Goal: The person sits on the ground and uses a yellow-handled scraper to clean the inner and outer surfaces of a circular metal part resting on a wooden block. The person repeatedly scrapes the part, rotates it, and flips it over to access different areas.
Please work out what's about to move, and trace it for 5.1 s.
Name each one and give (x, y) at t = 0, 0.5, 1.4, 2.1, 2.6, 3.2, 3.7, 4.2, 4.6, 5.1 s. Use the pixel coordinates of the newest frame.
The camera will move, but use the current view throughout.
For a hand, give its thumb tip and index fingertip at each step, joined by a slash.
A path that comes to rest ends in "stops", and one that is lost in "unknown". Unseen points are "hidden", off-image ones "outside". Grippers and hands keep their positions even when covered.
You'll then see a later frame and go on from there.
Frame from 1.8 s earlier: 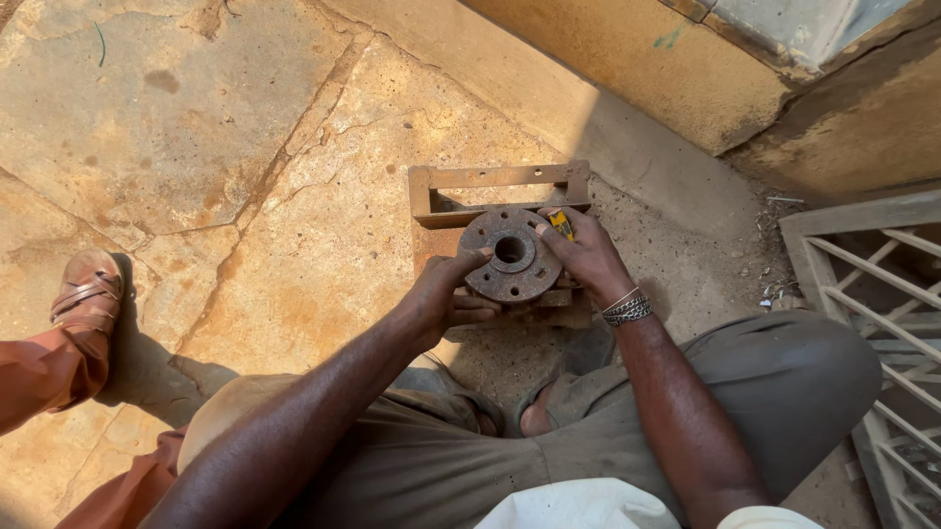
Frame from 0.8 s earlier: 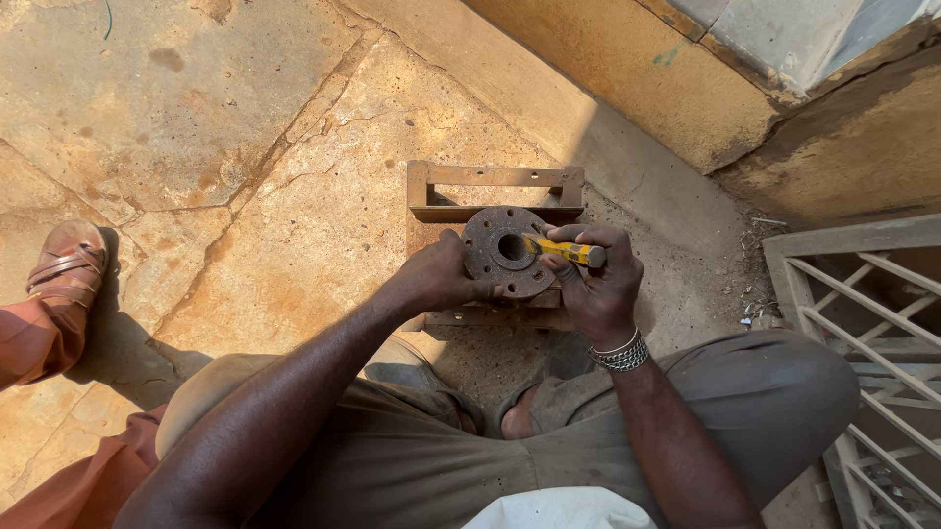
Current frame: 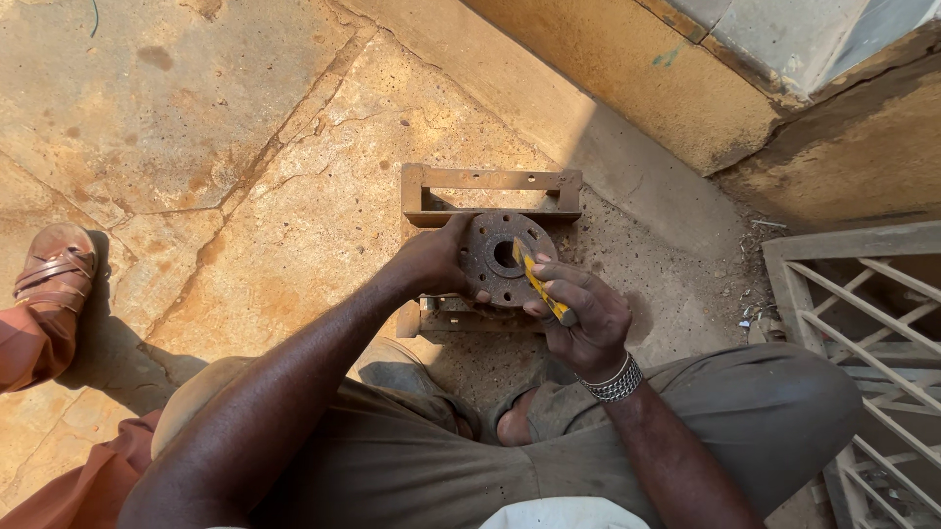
yellow chisel scraper: (543, 284) (554, 283) (533, 262) (528, 266) (537, 251) (540, 257) (526, 265) (555, 254) (574, 241) (583, 246)
left hand: (484, 303)/(464, 213) (482, 302)/(462, 212) (486, 302)/(460, 206) (482, 300)/(459, 208) (484, 297)/(460, 206) (486, 301)/(458, 242) stops
right hand: (521, 298)/(544, 282) (538, 308)/(561, 291) (529, 265)/(536, 256) (519, 272)/(528, 261) (532, 254)/(539, 243) (528, 258)/(535, 251) (517, 273)/(528, 256) (536, 258)/(546, 242) (557, 244)/(566, 231) (567, 240)/(604, 228)

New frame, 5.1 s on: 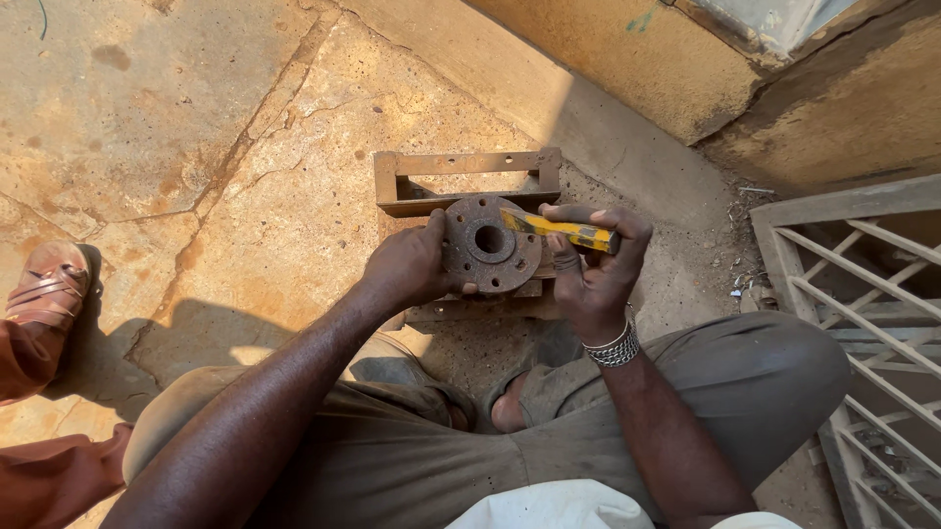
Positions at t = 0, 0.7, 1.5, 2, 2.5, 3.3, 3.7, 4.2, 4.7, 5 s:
yellow chisel scraper: (559, 231) (562, 228) (553, 241) (517, 241) (497, 239) (515, 251) (517, 246) (546, 232) (537, 228) (533, 237)
left hand: (470, 293)/(436, 227) (468, 294)/(433, 224) (469, 294)/(435, 232) (468, 293)/(433, 229) (470, 295)/(431, 219) (471, 297)/(431, 224) (489, 286)/(446, 205) (486, 291)/(459, 203) (486, 291)/(452, 204) (485, 292)/(452, 208)
right hand: (543, 225)/(579, 211) (551, 226)/(584, 210) (535, 237)/(569, 224) (512, 240)/(536, 228) (510, 249)/(513, 212) (515, 253)/(547, 246) (514, 248)/(536, 237) (541, 219)/(571, 207) (539, 228)/(565, 209) (531, 233)/(556, 213)

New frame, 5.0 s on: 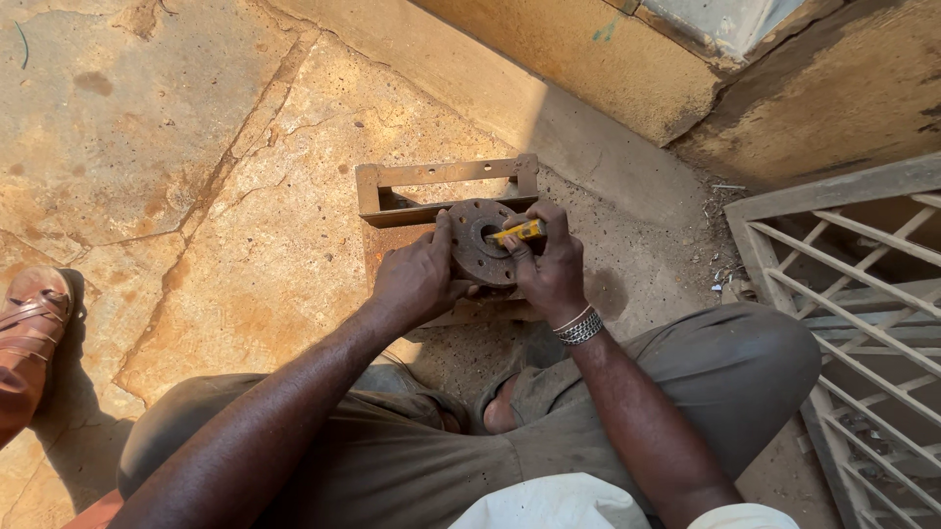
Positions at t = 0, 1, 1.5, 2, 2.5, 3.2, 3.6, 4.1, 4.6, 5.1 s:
rusty circular metal hub: (490, 244) (492, 240) (491, 238) (491, 241) (498, 244) (502, 237) (511, 243) (507, 258) (508, 262) (502, 257)
yellow chisel scraper: (516, 234) (550, 214) (542, 223) (566, 211) (482, 224) (391, 199) (440, 217) (431, 233) stops
left hand: (475, 291)/(438, 212) (473, 295)/(439, 212) (473, 286)/(437, 217) (471, 256)/(454, 201) (492, 257)/(492, 238) (415, 207)/(419, 220) (444, 217)/(456, 222) (466, 259)/(455, 207) (465, 264)/(459, 205) (461, 252)/(449, 199)
right hand: (514, 230)/(536, 209) (540, 213)/(566, 193) (540, 214)/(568, 197) (579, 192)/(615, 160) (543, 203)/(539, 175) (522, 230)/(523, 192) (567, 229)/(522, 212) (569, 245)/(524, 233) (563, 250)/(531, 226) (559, 239)/(524, 229)

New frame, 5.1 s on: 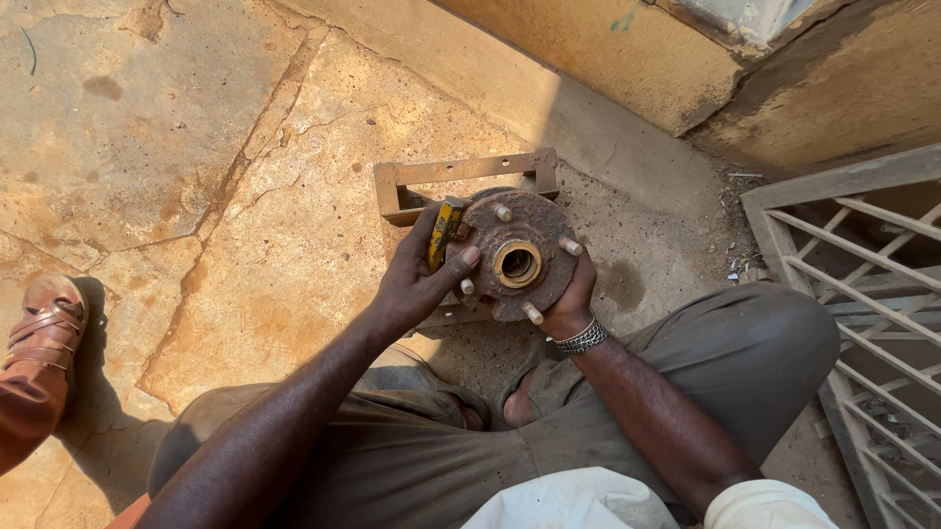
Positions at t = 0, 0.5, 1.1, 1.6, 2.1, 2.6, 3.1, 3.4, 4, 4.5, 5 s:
rusty circular metal hub: (516, 257) (506, 252) (495, 251) (490, 249) (481, 247) (481, 247) (491, 242) stops
yellow chisel scraper: (443, 232) (440, 232) (433, 233) (429, 224) (413, 187) (514, 256) (562, 148) (557, 163) (514, 174) (544, 164) (526, 169)
left hand: (474, 252)/(461, 198) (465, 241)/(459, 219) (455, 233)/(452, 221) (443, 222)/(448, 219) (410, 197)/(419, 193) (469, 222)/(510, 226) (476, 272)/(436, 211) (473, 278)/(438, 201) (471, 283)/(444, 200) stops
right hand: (571, 237)/(535, 228) (562, 222)/(527, 221) (558, 219)/(546, 210) (541, 215)/(533, 207) (541, 211)/(544, 187) (528, 257)/(520, 227) (552, 154)/(576, 136) (547, 174)/(573, 151) (517, 182)/(532, 162) (522, 172)/(542, 152) (519, 172)/(533, 154)

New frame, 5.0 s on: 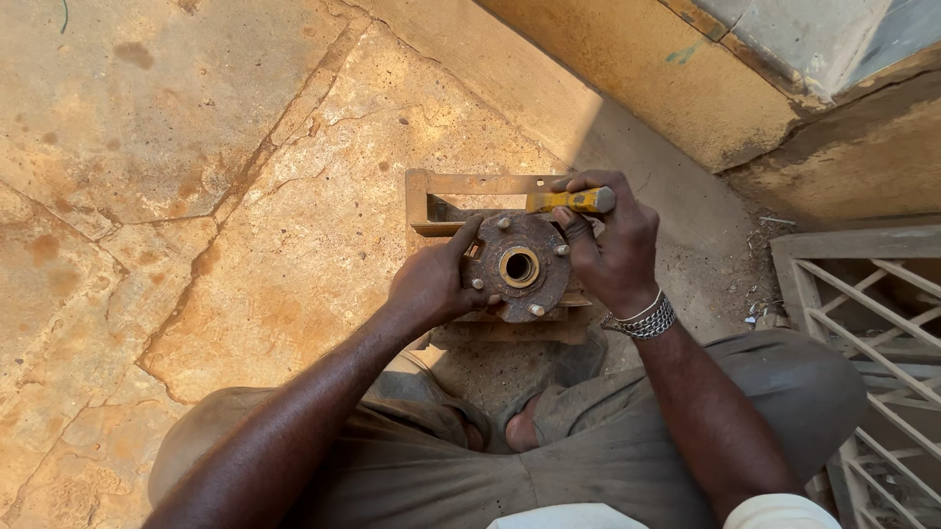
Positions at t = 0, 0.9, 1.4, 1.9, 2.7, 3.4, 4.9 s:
yellow chisel scraper: (570, 201) (561, 200) (578, 207) (595, 193) (640, 240) (603, 284) (584, 244)
right hand: (562, 204)/(580, 188) (557, 202)/(569, 187) (559, 210)/(575, 194) (575, 204)/(593, 189) (621, 256)/(651, 236) (572, 288)/(589, 278) (570, 252)/(591, 236)

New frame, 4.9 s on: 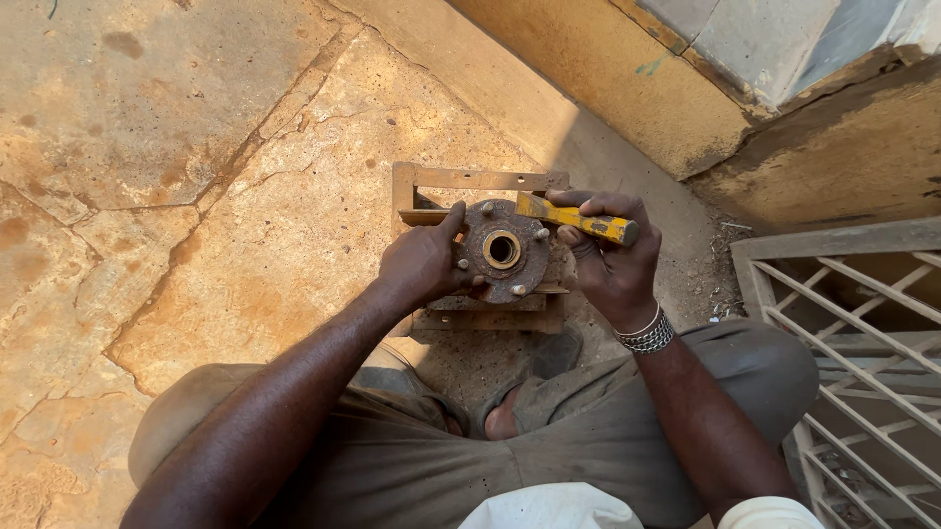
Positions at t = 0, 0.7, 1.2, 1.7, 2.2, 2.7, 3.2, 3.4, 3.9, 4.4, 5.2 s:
yellow chisel scraper: (575, 217) (515, 228) (508, 233) (525, 218) (508, 226) (522, 195) (509, 207) (514, 211) (556, 186) (530, 200) (546, 198)
right hand: (562, 226)/(581, 209) (509, 232)/(512, 213) (512, 240)/(509, 221) (509, 226)/(513, 212) (505, 233)/(507, 210) (491, 205)/(507, 182) (496, 216)/(503, 197) (492, 219)/(499, 200) (519, 193)/(537, 176) (509, 204)/(519, 191) (547, 186)/(553, 171)

